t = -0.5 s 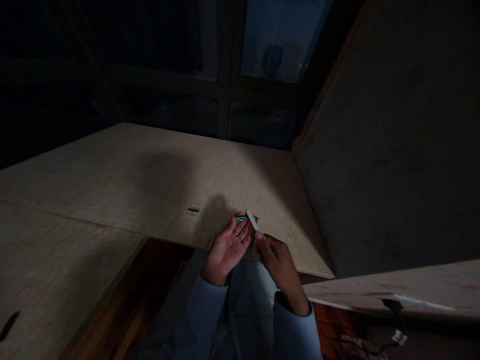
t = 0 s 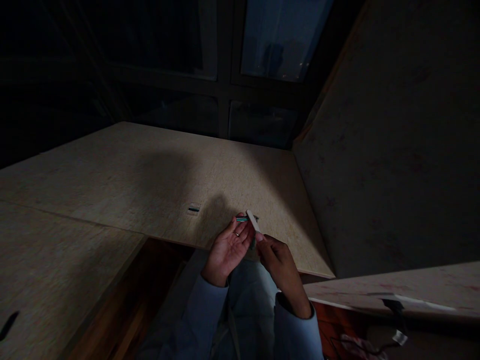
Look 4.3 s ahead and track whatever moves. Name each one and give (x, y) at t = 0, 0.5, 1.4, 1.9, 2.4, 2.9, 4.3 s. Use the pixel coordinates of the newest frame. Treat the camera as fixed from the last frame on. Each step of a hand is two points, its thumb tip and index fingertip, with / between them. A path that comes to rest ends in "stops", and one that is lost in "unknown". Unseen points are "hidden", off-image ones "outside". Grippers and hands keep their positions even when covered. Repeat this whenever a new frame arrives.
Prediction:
white toothbrush: (257, 231) (252, 234) (255, 231) (256, 232) (257, 231) (257, 232) (266, 226)
left hand: (236, 220)/(242, 215) (238, 220)/(243, 216) (236, 219)/(240, 217) (235, 220)/(239, 217) (235, 221)/(241, 217) (236, 219)/(240, 218) (249, 236)/(240, 221)
right hand: (256, 235)/(257, 257) (253, 238)/(253, 259) (254, 235)/(255, 255) (255, 238)/(256, 257) (255, 236)/(256, 255) (254, 239)/(255, 257) (256, 227)/(255, 241)

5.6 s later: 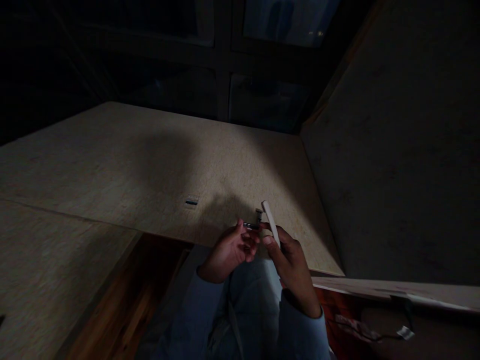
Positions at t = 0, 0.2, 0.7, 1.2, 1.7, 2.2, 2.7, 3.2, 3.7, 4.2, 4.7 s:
white toothbrush: (274, 231) (276, 228) (254, 233) (253, 239) (258, 237) (261, 237) (260, 234) (254, 236) (247, 237) stops
teal and black razor cartridge: (250, 226) (246, 219) (244, 219) (245, 218) (241, 220) (240, 220) (239, 218) stops
left hand: (244, 219)/(256, 235) (240, 214)/(253, 223) (238, 216)/(252, 220) (237, 215)/(251, 220) (237, 215)/(250, 222) (235, 214)/(249, 222) (234, 214)/(247, 221) stops
right hand: (264, 238)/(257, 232) (273, 236)/(262, 241) (253, 238)/(250, 255) (251, 245)/(246, 257) (256, 247)/(253, 263) (258, 246)/(257, 265) (257, 242)/(256, 260) (252, 245)/(251, 262) stops

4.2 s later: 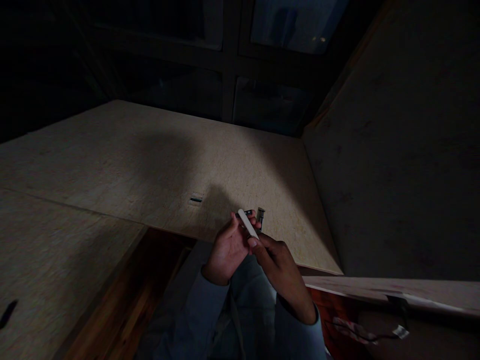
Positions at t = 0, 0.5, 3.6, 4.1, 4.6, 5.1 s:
white toothbrush: (252, 232) (254, 231) hidden (281, 223) (275, 221) (279, 222)
teal and black razor cartridge: (245, 213) (243, 213) (317, 234) stops
left hand: (236, 209)/(251, 215) (237, 208)/(251, 215) (319, 220)/(318, 219) (261, 222)/(259, 208) stops
right hand: (251, 240)/(252, 257) (253, 238)/(252, 256) (273, 235)/(268, 227) (280, 223)/(272, 227) (274, 225)/(271, 221) (279, 226)/(277, 222)

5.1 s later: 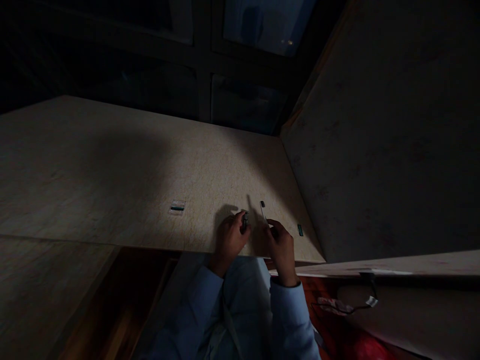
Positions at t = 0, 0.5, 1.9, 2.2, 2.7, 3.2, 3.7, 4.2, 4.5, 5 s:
white toothbrush: (266, 222) (294, 227) (287, 227) stops
right hand: (267, 226)/(264, 222) (293, 233)/(293, 230) (289, 234)/(289, 230) (289, 233)/(290, 231) (291, 232)/(293, 228) (291, 233)/(292, 228) (286, 234)/(291, 227) stops

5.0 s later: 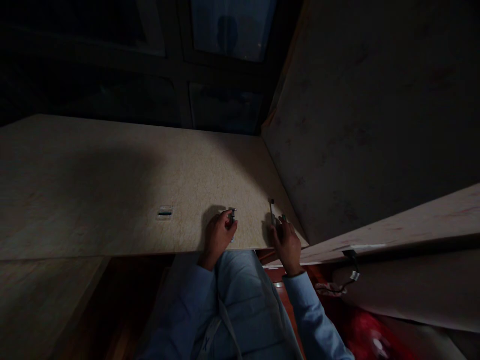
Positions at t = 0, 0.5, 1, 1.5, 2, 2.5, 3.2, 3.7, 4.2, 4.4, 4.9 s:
right hand: (273, 226)/(277, 219) (289, 236)/(287, 243) (429, 234)/(385, 255) (429, 248)/(391, 280) (406, 308)/(372, 306) unknown

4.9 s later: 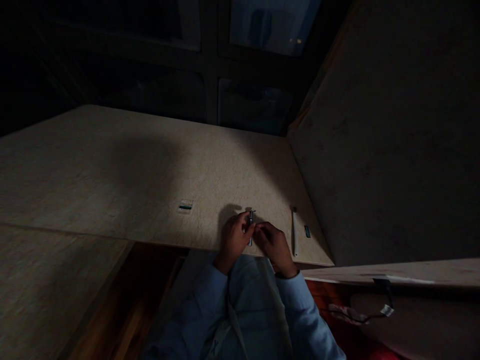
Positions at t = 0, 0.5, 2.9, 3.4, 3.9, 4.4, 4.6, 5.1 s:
black and silver razor handle: (251, 222) (250, 220) (248, 211) (234, 209) (235, 218) (232, 213) (234, 212) (230, 216)
teal and black razor cartridge: (185, 207) (185, 207) (189, 199) (251, 200) (255, 211) (254, 214) (251, 216) (243, 223)
left hand: (252, 224)/(250, 214) (252, 223)/(250, 213) (240, 219)/(242, 218) (233, 213)/(236, 209) (233, 215)/(236, 215) (244, 214)/(244, 214) (248, 213)/(246, 216) (241, 218)/(241, 223)
right hand: (257, 229)/(254, 230) (256, 230)/(250, 221) (191, 201)/(188, 203) (252, 203)/(248, 206) (259, 212)/(256, 214) (259, 216)/(257, 215) (255, 218)/(251, 217) (248, 228)/(241, 217)

